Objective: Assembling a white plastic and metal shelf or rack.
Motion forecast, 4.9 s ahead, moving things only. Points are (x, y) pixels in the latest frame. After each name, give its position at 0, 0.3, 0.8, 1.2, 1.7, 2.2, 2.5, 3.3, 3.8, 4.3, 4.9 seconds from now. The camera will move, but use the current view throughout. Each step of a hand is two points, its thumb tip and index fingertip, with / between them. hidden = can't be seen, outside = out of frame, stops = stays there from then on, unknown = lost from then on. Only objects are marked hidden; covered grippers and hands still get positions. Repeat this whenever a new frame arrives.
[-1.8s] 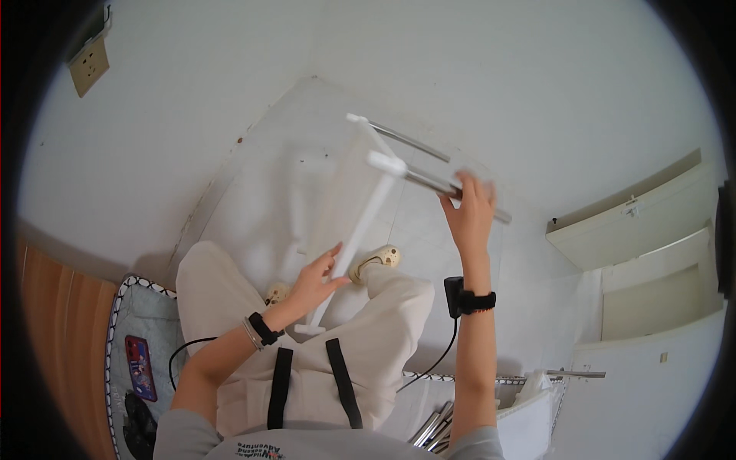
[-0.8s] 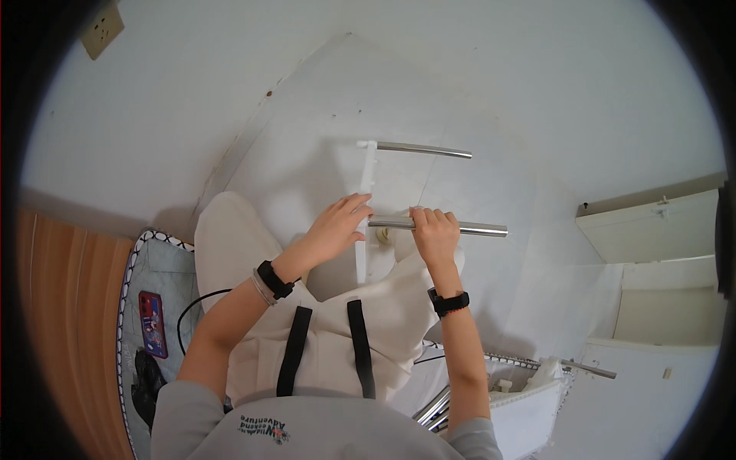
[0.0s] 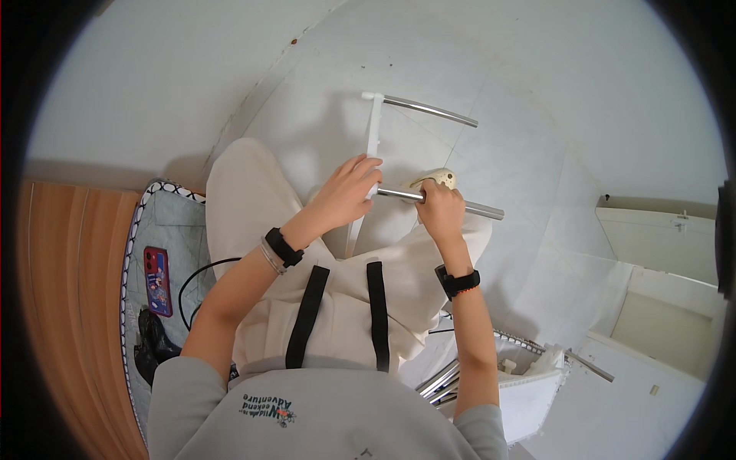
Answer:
shiny metal tube: (442, 202) (444, 207) (447, 205) (442, 200) (446, 206) (446, 207) (442, 200) (445, 207) (449, 221) (444, 212) (437, 210)
shiny metal tube: (431, 109) (440, 118) (439, 119) (430, 114) (434, 118) (436, 122) (431, 118) (435, 124) (441, 128) (434, 121) (428, 115)
left hand: (370, 202)/(376, 183) (379, 193)/(385, 169) (383, 189)/(384, 172) (375, 187)/(377, 171) (377, 189)/(380, 176) (375, 187)/(378, 175) (372, 183)/(375, 171) (373, 188)/(379, 175) (382, 201)/(389, 188) (374, 198)/(378, 186) (366, 201)/(369, 183)
right hand: (422, 197)/(425, 195) (404, 198)/(412, 197) (393, 194)/(402, 194) (412, 200)/(423, 200) (425, 202)/(430, 202) (428, 198)/(432, 200) (434, 200)/(442, 199) (457, 211)/(458, 211) (423, 214)/(430, 214) (418, 209)/(424, 208) (441, 214)/(450, 214)

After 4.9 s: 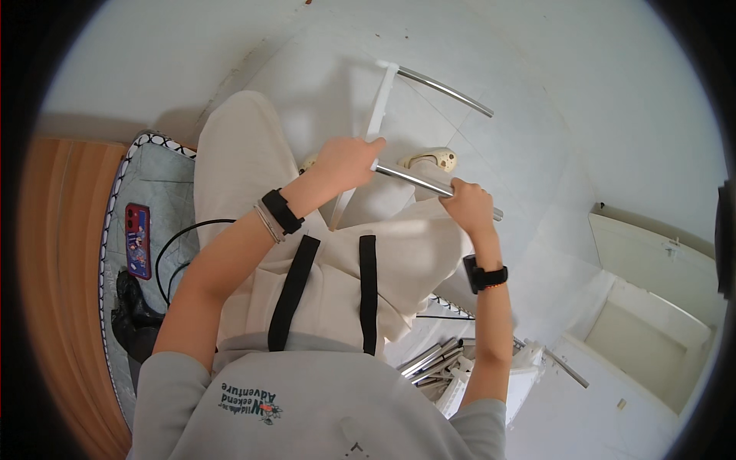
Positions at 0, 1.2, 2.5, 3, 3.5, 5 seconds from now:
white plastic shelf panel: (373, 130) (366, 129) (363, 123) (369, 142) (370, 133) (368, 165)
shiny metal tube: (440, 190) (430, 190) (575, 278) (436, 365) hidden hidden
shiny metal tube: (447, 91) (447, 90) (446, 86) (411, 67) (455, 85) (454, 143)
left hand: (368, 170)/(374, 152) (359, 169)/(365, 149) (361, 146)/(364, 130) (361, 132)/(363, 119) (366, 149)/(369, 131) (341, 233)/(354, 217)
right hand: (444, 194)/(453, 196) (461, 208)/(466, 208) (534, 291)/(531, 298) (407, 378)/(413, 384) (442, 343)/(448, 344) (442, 143)/(448, 135)

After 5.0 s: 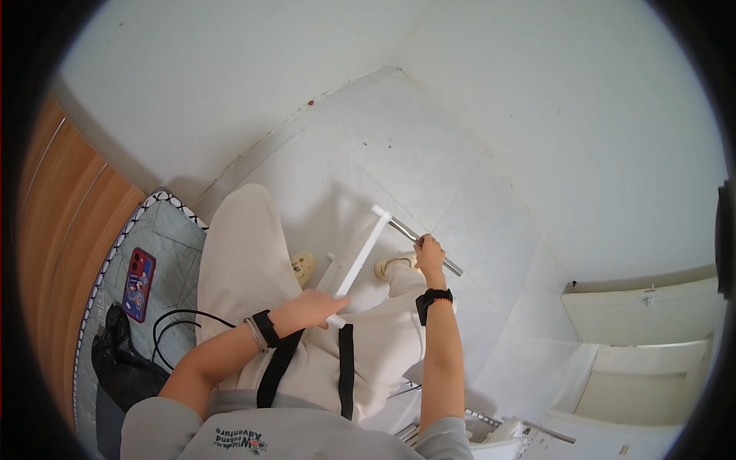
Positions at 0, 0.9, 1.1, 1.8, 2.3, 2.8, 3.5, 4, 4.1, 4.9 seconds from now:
white plastic shelf panel: (351, 264) (357, 224) (355, 229) (350, 234) (362, 232) (358, 229) (360, 232) (358, 247) stops
shiny metal tube: (425, 246) (412, 257) (405, 270) (408, 276) (418, 280) (413, 270) (414, 278) (424, 277) (423, 272) (423, 261)
left hand: (325, 320)/(338, 307) (333, 268)/(345, 240) (341, 266)/(351, 242) (345, 266)/(346, 249) (364, 264)/(365, 248) (355, 258)/(356, 244) (355, 262)/(364, 239) (365, 258)/(371, 241) (364, 255)/(369, 238) (361, 250)/(363, 240)
right hand: (415, 246)/(420, 240) (401, 257)/(408, 248) (389, 275)/(393, 264) (392, 278)/(397, 270) (384, 270)/(391, 271) (383, 262)/(388, 261) (379, 268)/(386, 266) (369, 256)/(377, 257) (370, 252)/(378, 253) (379, 247)/(384, 246)

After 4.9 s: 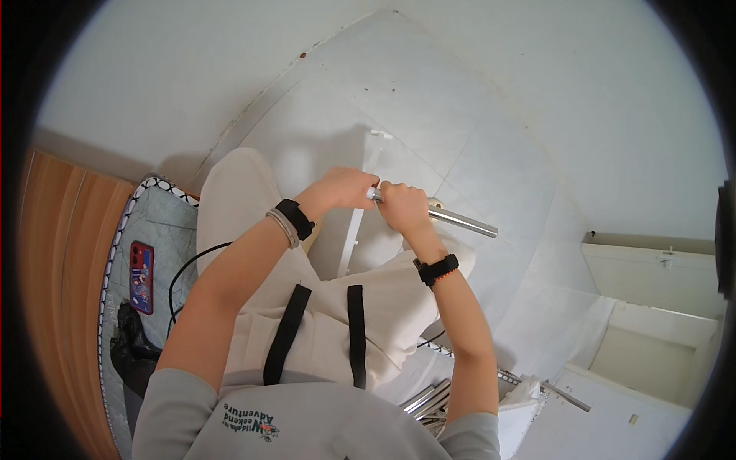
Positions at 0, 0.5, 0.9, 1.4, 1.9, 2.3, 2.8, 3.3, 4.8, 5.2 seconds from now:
shiny metal tube: (437, 213) (432, 209) (431, 207) (439, 220) (442, 221) (441, 223) (441, 238) (431, 241) (422, 235) (423, 234)
left hand: (366, 205)/(368, 192) (358, 201)/(362, 188) (357, 200)/(361, 186) (372, 215)/(371, 199) (378, 215)/(374, 201) (375, 220)/(375, 203) (381, 230)/(379, 213) (368, 228)/(369, 211) (351, 227)/(352, 212) (352, 229)/(351, 215)
right hand: (386, 199)/(392, 197) (403, 205)/(409, 204) (407, 196)/(410, 199) (382, 217)/(387, 212) (388, 210)/(388, 206) (392, 203)/(392, 207) (389, 231)/(393, 229) (380, 222)/(388, 223) (408, 228)/(412, 230) (427, 241)/(434, 239)

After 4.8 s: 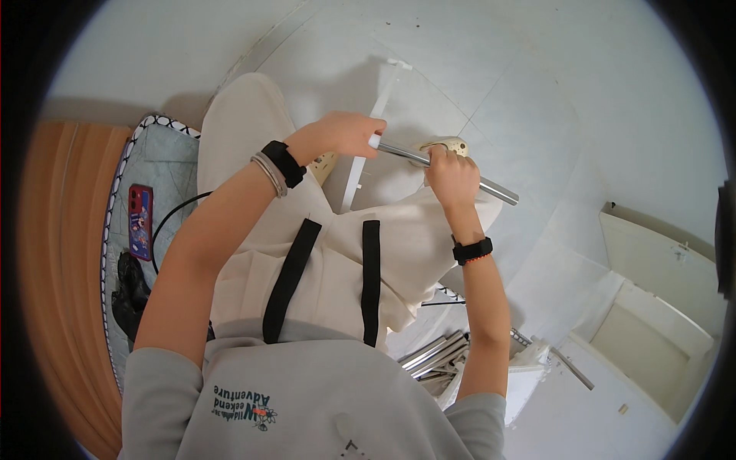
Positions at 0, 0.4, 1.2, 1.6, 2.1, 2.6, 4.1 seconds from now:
white plastic shelf panel: (370, 132) (370, 134) (371, 131) (375, 133) (372, 132) (357, 124) (364, 132)
shiny metal tube: (450, 170) (450, 170) (449, 185) (446, 195) (443, 190) (521, 193) (417, 361)
left hand: (372, 155)/(374, 139) (373, 157)/(373, 142) (371, 164)/(376, 148) (374, 172)/(379, 155) (362, 168)/(369, 152) (345, 149)/(349, 135) (354, 164)/(351, 148)
right hand: (434, 161)/(440, 163) (455, 177)/(462, 175) (468, 176)/(470, 188) (474, 216)/(479, 219) (491, 198)/(490, 201) (520, 232)/(525, 245) (388, 372)/(387, 387)

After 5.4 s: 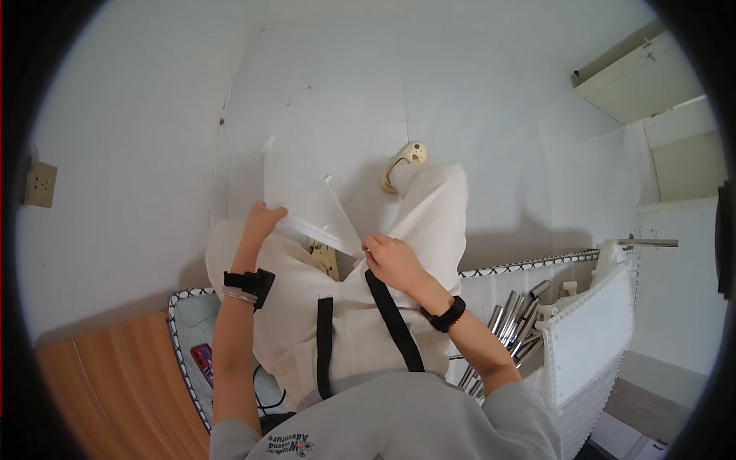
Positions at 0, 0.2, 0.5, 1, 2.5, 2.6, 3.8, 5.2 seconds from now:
white plastic shelf panel: (302, 201) (295, 196) (278, 171) (297, 165) (598, 338) (600, 338) (599, 334) (596, 334)
left hand: (283, 212)/(273, 214) (267, 204)/(265, 207) (227, 219)/(223, 211) (192, 281)/(180, 254) (285, 220)/(292, 206) (285, 220)/(292, 206) unknown
right hand: (370, 255)/(370, 250) (386, 249)/(386, 244) (413, 219)/(414, 215) (406, 186)/(385, 186) (575, 357)/(563, 365) (576, 356)/(565, 363) (576, 360)/(574, 351) (545, 220)/(540, 215)

